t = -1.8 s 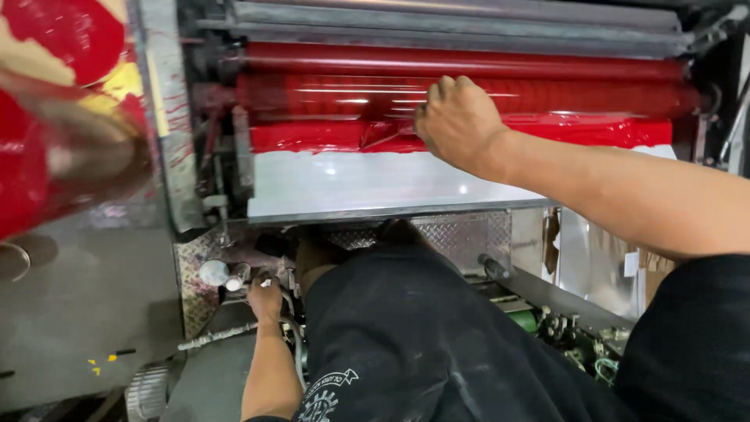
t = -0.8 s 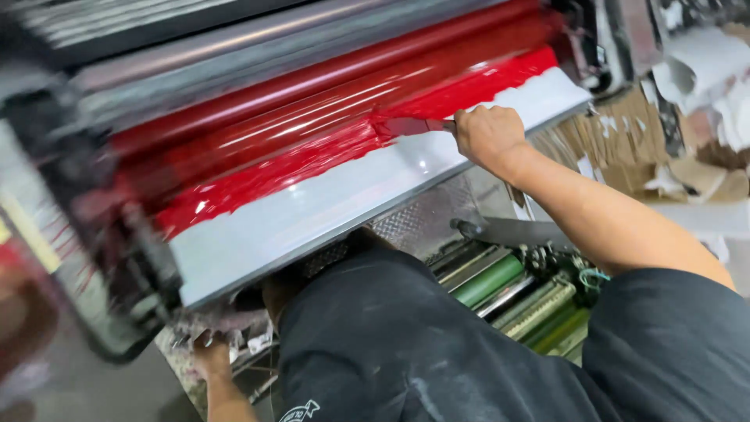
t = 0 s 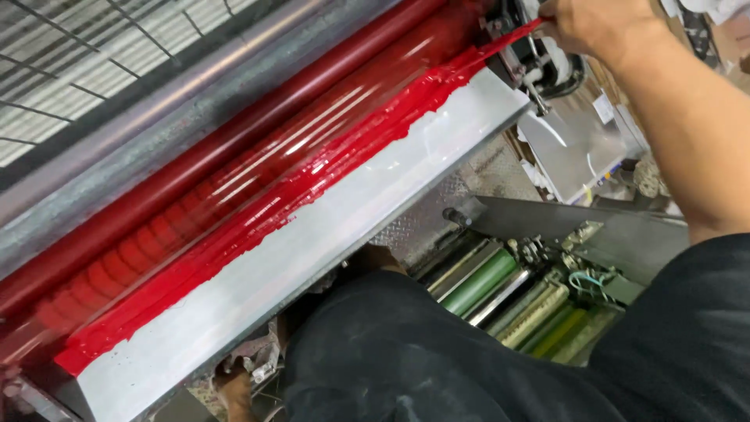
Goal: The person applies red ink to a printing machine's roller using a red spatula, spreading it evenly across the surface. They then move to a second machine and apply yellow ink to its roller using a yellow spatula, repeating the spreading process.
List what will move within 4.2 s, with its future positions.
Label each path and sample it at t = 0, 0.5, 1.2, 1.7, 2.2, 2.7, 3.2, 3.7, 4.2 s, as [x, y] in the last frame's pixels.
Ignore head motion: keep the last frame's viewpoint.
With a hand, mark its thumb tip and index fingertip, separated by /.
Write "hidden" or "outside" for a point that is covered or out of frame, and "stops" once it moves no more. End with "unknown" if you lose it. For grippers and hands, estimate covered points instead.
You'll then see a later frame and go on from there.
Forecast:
red ink spatula: [498, 47] [446, 59] [362, 72] [279, 85] [247, 158] [256, 124] [255, 132] [271, 100] outside
left hand: [242, 357]/[239, 356] [241, 330]/[236, 329] [264, 382]/[258, 390] [247, 374]/[237, 377] [290, 389]/[280, 393] [274, 379]/[263, 384] [278, 382]/[266, 388] [268, 399]/[258, 400] outside
right hand: [533, 33]/[544, 25] [467, 40]/[478, 29] [323, 51]/[321, 44] [285, 52]/[279, 36] [264, 109]/[240, 112] [287, 75]/[258, 70] [278, 93]/[284, 81] [291, 64]/[305, 44] [87, 364]/[75, 357]

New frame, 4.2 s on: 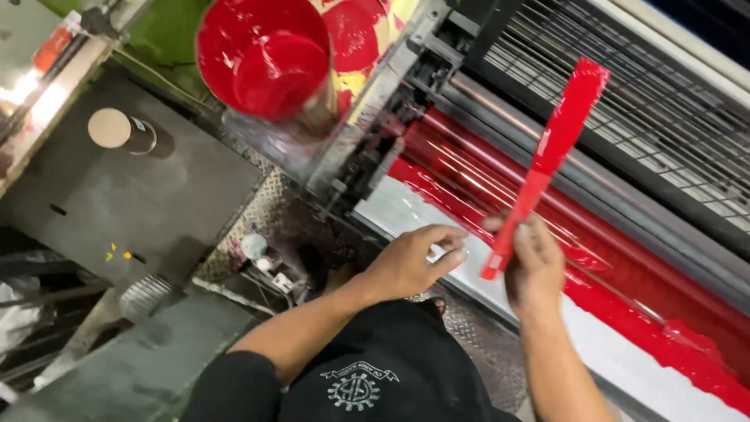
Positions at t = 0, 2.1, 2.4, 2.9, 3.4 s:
dark metal grille guard: hidden [602, 57] [748, 88] [699, 127] outside
left hand: [458, 258]/[460, 241] [471, 9]/[468, 30] [568, 83]/[566, 76] [546, 87]/[545, 70] [581, 76]/[568, 62]
right hand: [521, 228]/[509, 214] [648, 95]/[617, 86] [739, 70]/[731, 64] [730, 146]/[725, 149] [671, 185]/[677, 190]

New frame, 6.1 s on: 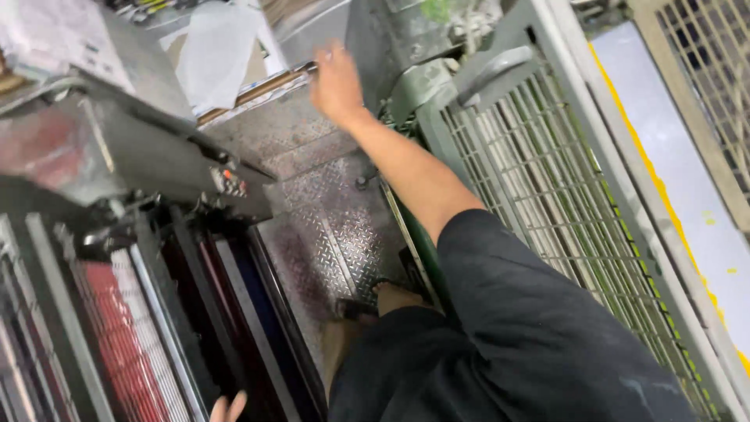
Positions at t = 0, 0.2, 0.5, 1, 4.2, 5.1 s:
right hand: [316, 82]/[319, 52] [362, 34]/[367, 9] [363, 28]/outside [360, 31]/outside [360, 12]/[364, 21] unknown

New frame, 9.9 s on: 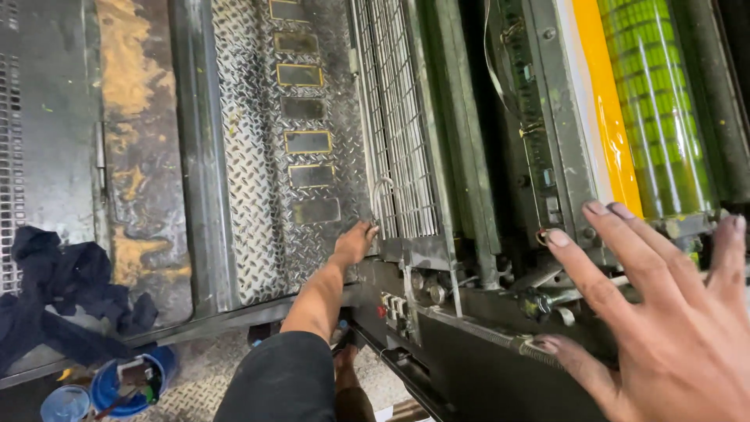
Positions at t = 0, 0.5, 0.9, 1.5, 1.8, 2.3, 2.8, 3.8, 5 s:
light gray wire grille guard: [396, 129] [422, 120] [422, 120] [422, 120] [422, 120] [422, 120] [422, 120] [422, 120] hidden
left hand: [377, 228]/[370, 222] [353, 246]/[345, 236] [264, 327]/[263, 319] [200, 300]/[200, 287] [234, 103]/[229, 91] outside outside [44, 201]/[46, 218] outside
right hand: [550, 339]/[559, 236] [557, 337]/[572, 228] [559, 364]/[593, 241] [565, 365]/[621, 246] [558, 348]/[587, 235] [597, 322]/[574, 217] [664, 306]/[666, 207] outside outside

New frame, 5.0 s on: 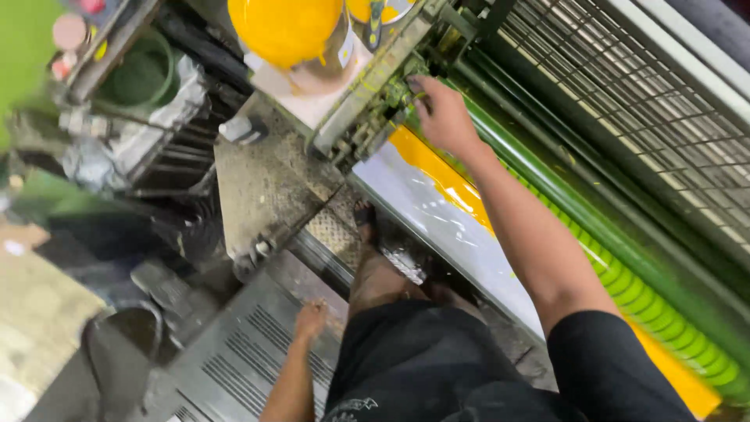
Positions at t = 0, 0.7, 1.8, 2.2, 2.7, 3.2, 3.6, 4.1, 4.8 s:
yellow ink spatula with dark handle: [375, 21] [361, 3] [384, 41] [538, 277] outside [720, 420] [685, 380] [626, 325] [528, 242]
left hand: [328, 300]/[319, 294] [240, 252]/[240, 258] [261, 201]/[263, 197] [286, 190]/[283, 192] [318, 224]/[317, 221] [332, 238]/[327, 235] [339, 228]/[338, 227] [305, 211]/[302, 207] [273, 187]/[272, 186]
right hand: [415, 106]/[410, 83] [349, 41]/[364, 11] [375, 57]/[376, 48] [511, 276]/[515, 267] outside [697, 421]/[704, 409] [657, 377]/[665, 374] [610, 331]/[617, 327] [523, 256]/[531, 257]

